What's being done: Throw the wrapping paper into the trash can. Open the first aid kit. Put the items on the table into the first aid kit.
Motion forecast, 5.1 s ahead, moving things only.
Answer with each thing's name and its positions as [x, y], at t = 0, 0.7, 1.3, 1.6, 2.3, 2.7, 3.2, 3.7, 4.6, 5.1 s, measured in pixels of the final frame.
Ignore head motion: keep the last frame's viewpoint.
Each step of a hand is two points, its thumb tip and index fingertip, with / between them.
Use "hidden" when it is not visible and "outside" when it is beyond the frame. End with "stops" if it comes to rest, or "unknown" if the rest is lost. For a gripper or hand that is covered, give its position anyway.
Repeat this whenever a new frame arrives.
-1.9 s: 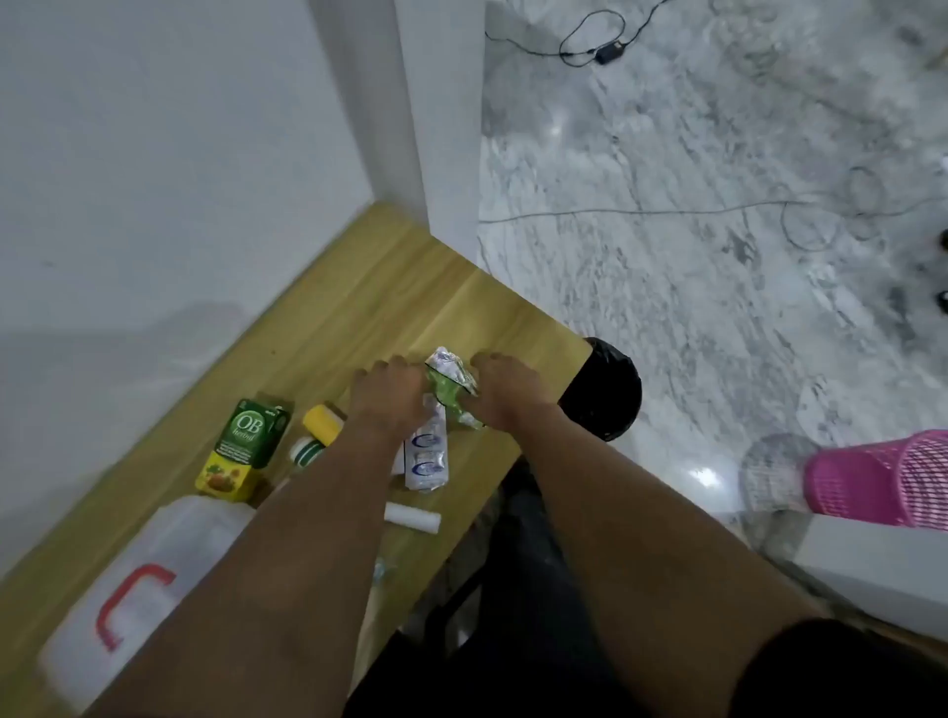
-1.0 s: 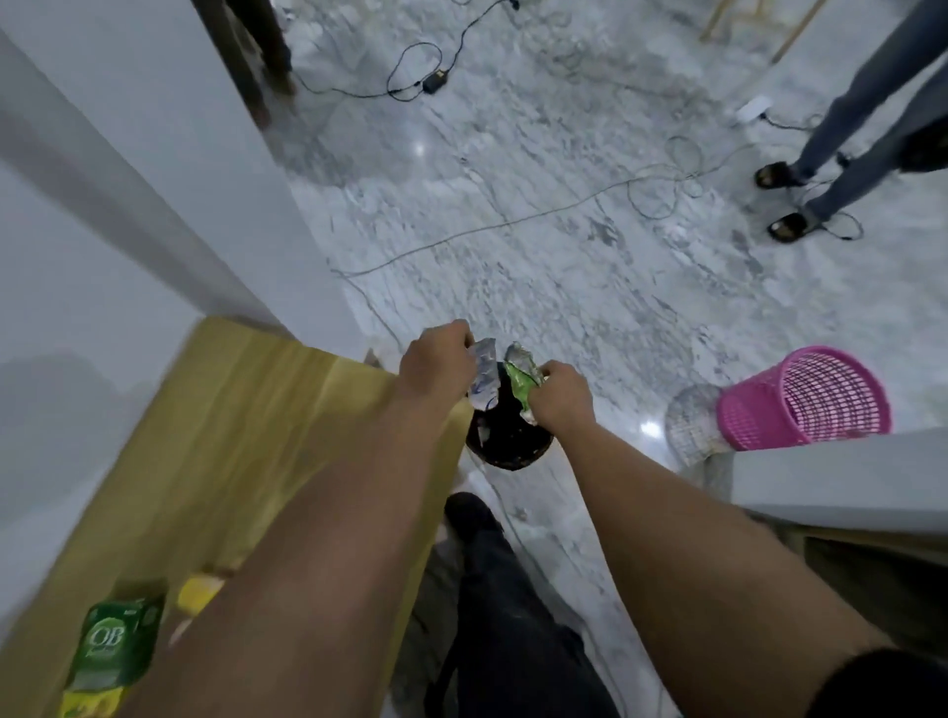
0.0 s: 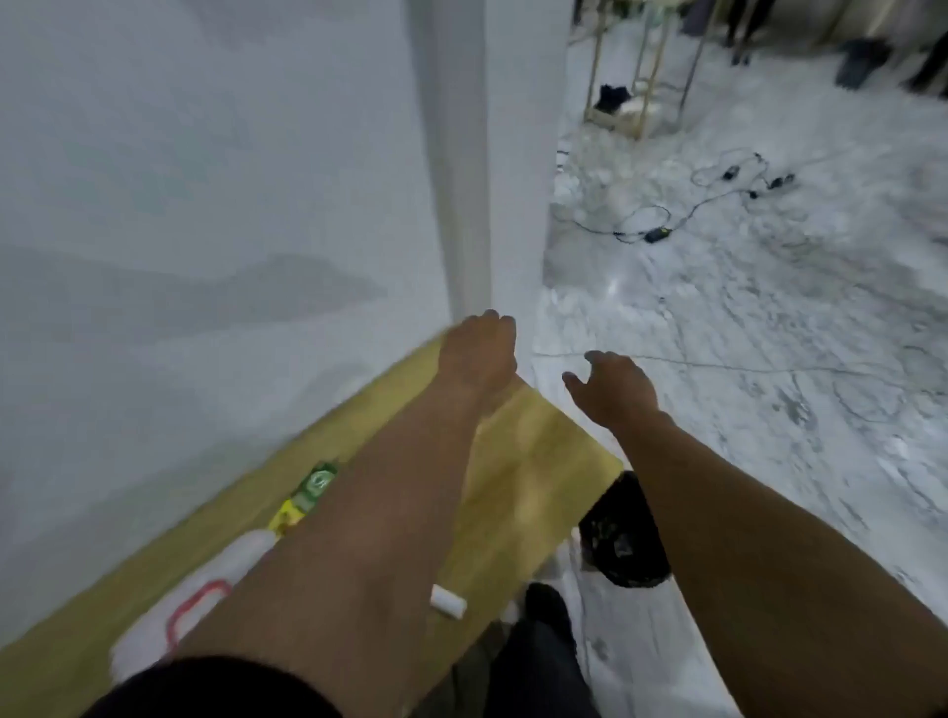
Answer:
white first aid kit with red-handled lid: [185, 610] [185, 610] [185, 610] [185, 610] [235, 591] [241, 592] [243, 562] [247, 580] [257, 582] [260, 579]
green and yellow medicine box: [304, 497] [304, 497] [304, 497] [304, 497] [304, 497] [304, 497] [304, 497] [304, 497] [280, 493] [265, 556]
left hand: [495, 353]/[498, 341] [95, 556]/[49, 554] outside outside [237, 696]/[100, 703] [237, 709]/[125, 697] [178, 693]/[105, 677] [179, 695]/[114, 676] [224, 689]/[152, 660] [229, 682]/[153, 657]
right hand: [568, 373]/[588, 362] [173, 511]/[193, 454] [224, 705]/[233, 617] [219, 717]/[226, 633] [247, 693]/[204, 630] [192, 662]/[191, 625] [124, 524]/[179, 456] [276, 508]/[266, 494] [296, 532]/[254, 490] [294, 575]/[265, 548]

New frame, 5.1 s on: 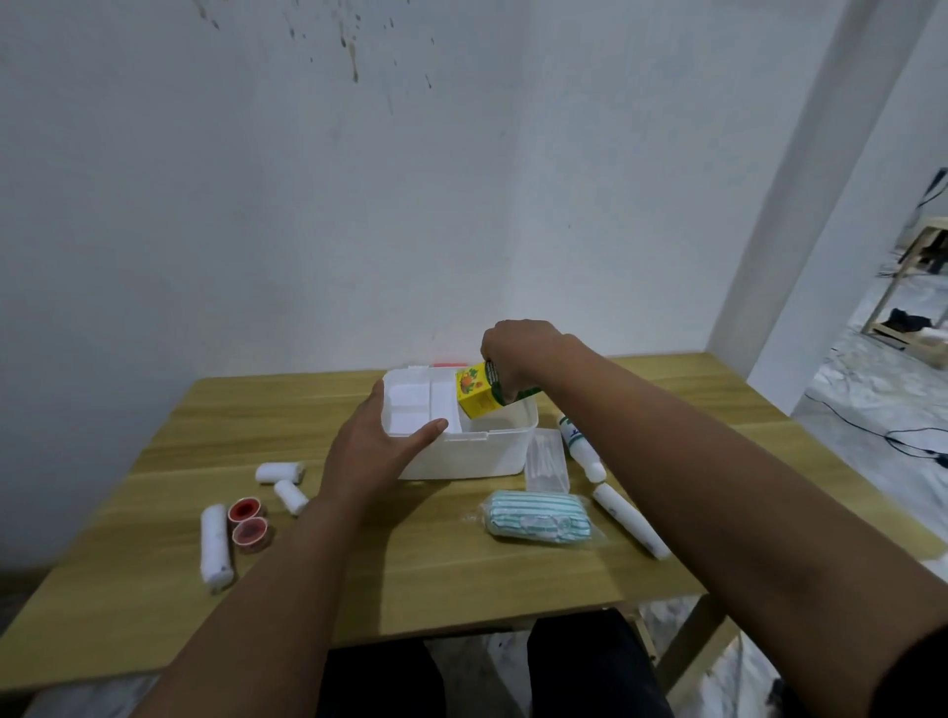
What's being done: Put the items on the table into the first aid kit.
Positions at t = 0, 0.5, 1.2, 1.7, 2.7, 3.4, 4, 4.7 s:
green and yellow medicine box: [490, 386] [489, 404] [477, 418] [473, 425] hidden hidden [471, 420] [471, 420]
right hand: [517, 399]/[503, 368] [500, 407]/[488, 377] [476, 402]/[474, 384] [450, 382]/[464, 370] [444, 389]/[462, 373] [438, 397]/[447, 374] [546, 375]/[534, 377] [585, 486]/[527, 427]

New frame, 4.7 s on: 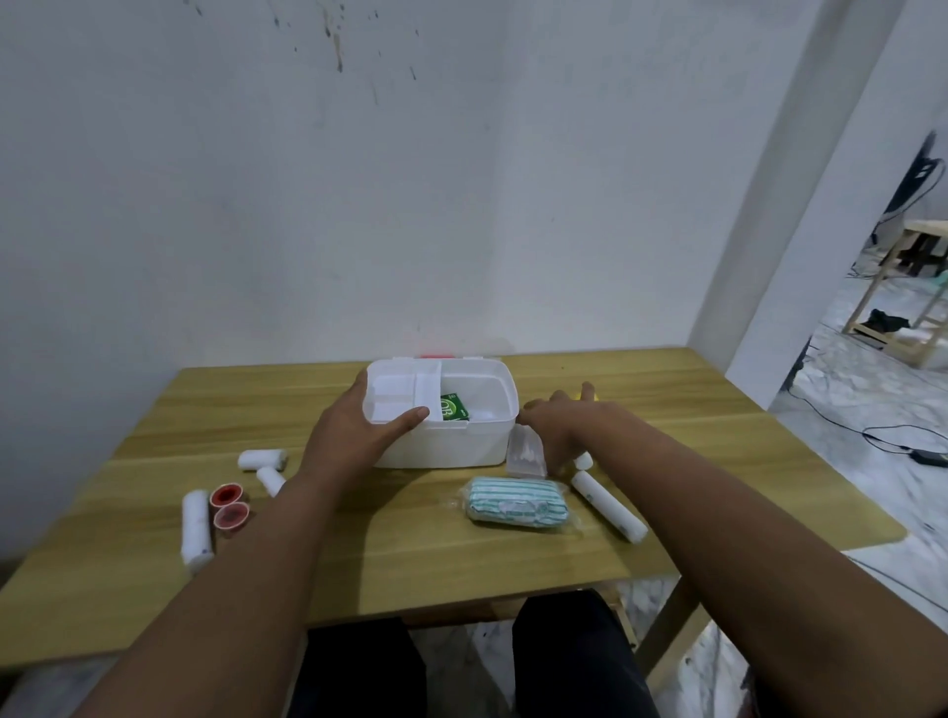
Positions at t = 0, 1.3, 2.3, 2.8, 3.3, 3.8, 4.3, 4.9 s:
clear packet of cotton swabs: [526, 450] [474, 373] hidden hidden hidden hidden hidden hidden
right hand: [564, 474]/[509, 417] [506, 388]/[482, 343] [449, 418]/[458, 403] [449, 410]/[469, 375] [423, 393]/[428, 366] [434, 389]/[426, 375] [493, 356]/[477, 357] [524, 509]/[511, 451]

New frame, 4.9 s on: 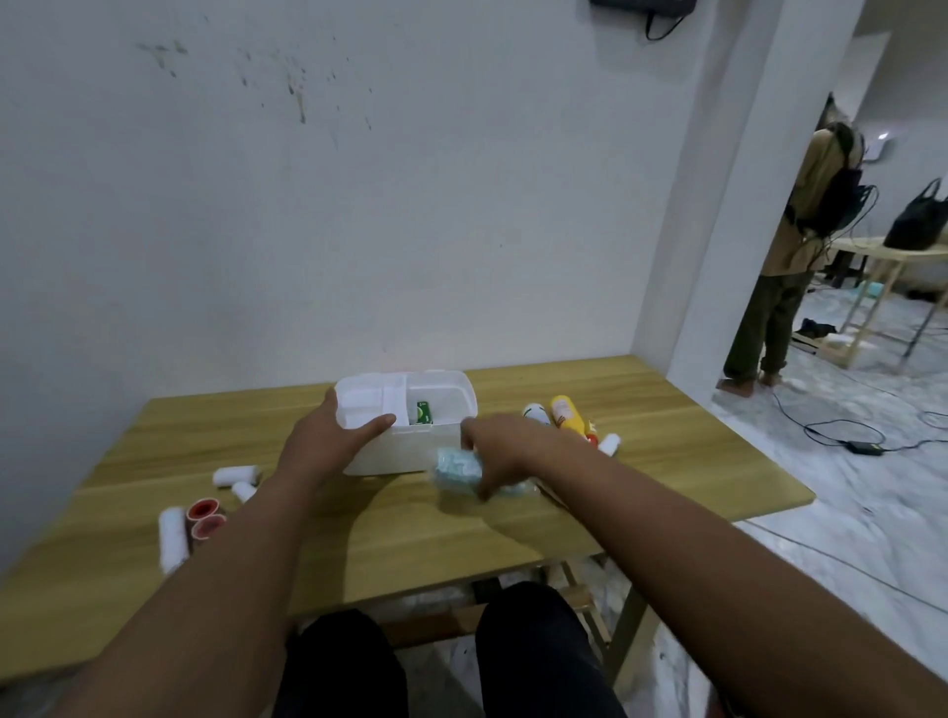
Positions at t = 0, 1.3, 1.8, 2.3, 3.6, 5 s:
white bottle with green label: [536, 415] hidden hidden hidden [509, 408] [432, 374]
right hand: [484, 497]/[471, 448] [428, 426]/[419, 408] [401, 403]/[418, 414] [392, 400]/[403, 381] [530, 413]/[535, 416] [491, 345]/[489, 337]

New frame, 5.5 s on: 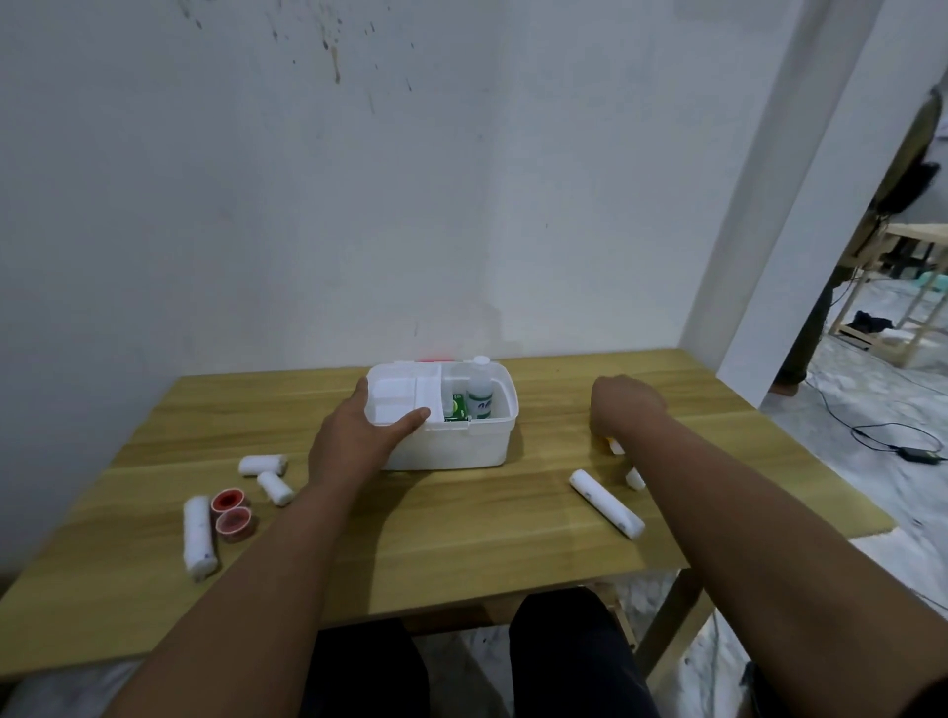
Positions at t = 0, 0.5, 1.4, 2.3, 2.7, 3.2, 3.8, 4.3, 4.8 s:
yellow bottle with white cap: [612, 440] [568, 397] [495, 389] [488, 399] stops
small bottle with red cap: [638, 442] [638, 442] [638, 442] [638, 442] [573, 407] [484, 358] [475, 390] [469, 411] [469, 411]
left hand: [429, 408]/[368, 375] [429, 410]/[374, 376] [427, 422]/[396, 372] stops
right hand: [611, 420]/[606, 416] [568, 393]/[590, 391] [497, 369]/[491, 355] [638, 421]/[639, 418] [625, 423]/[617, 418] [491, 356]/[503, 342] [473, 401]/[460, 396] [502, 349]/[490, 354] [656, 477]/[645, 465]

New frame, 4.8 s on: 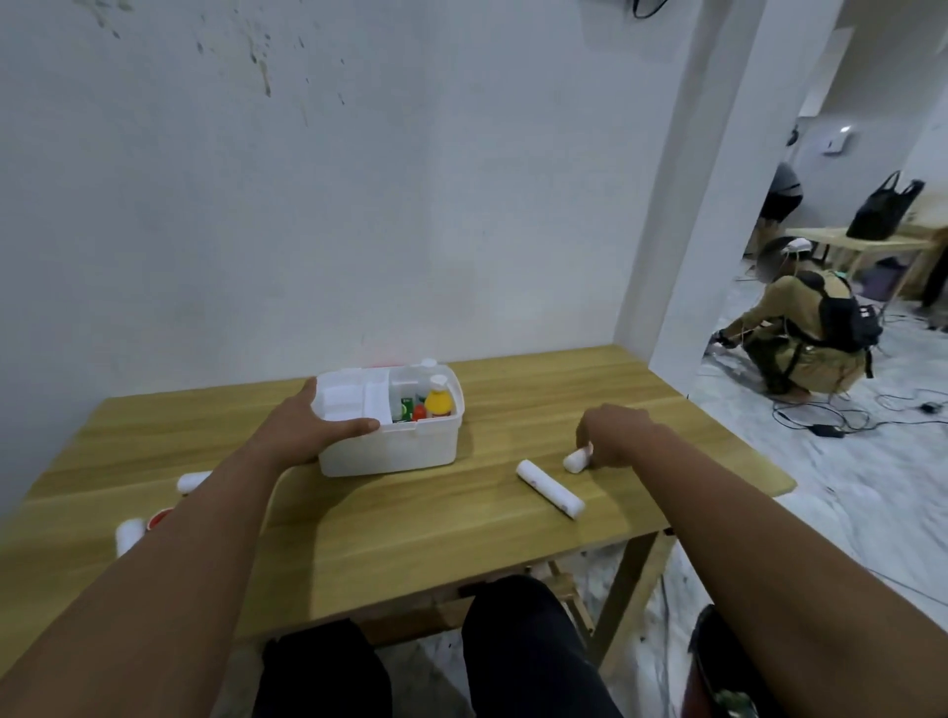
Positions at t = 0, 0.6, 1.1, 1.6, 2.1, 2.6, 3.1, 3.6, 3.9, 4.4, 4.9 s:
medium white bandage roll: [579, 459] [558, 473] [464, 352] [444, 372] [449, 391] [448, 404] stops
long white bandage roll: [550, 489] [551, 489] [456, 375] [435, 381] [434, 397] [427, 405] stops
small white bandage roll: [194, 483] [194, 483] [194, 483] [194, 483] [194, 483] [194, 483] [194, 483] [194, 483] [194, 483] [218, 472] [242, 451]
left hand: [375, 423]/[339, 381] [382, 424]/[338, 384] [377, 423]/[339, 383] [376, 424]/[338, 382] [375, 424]/[340, 380] [376, 422]/[340, 378] [374, 419]/[336, 377] [330, 396]/[288, 374] [190, 478]/[213, 444] [232, 500]/[242, 467] [243, 458]/[252, 446]
right hand: [594, 460]/[585, 451] [521, 493]/[545, 461] [450, 356]/[467, 325] [424, 387]/[447, 355] [421, 394]/[439, 383] [434, 357]/[454, 353] [414, 382]/[442, 360] [419, 422]/[435, 361] stops

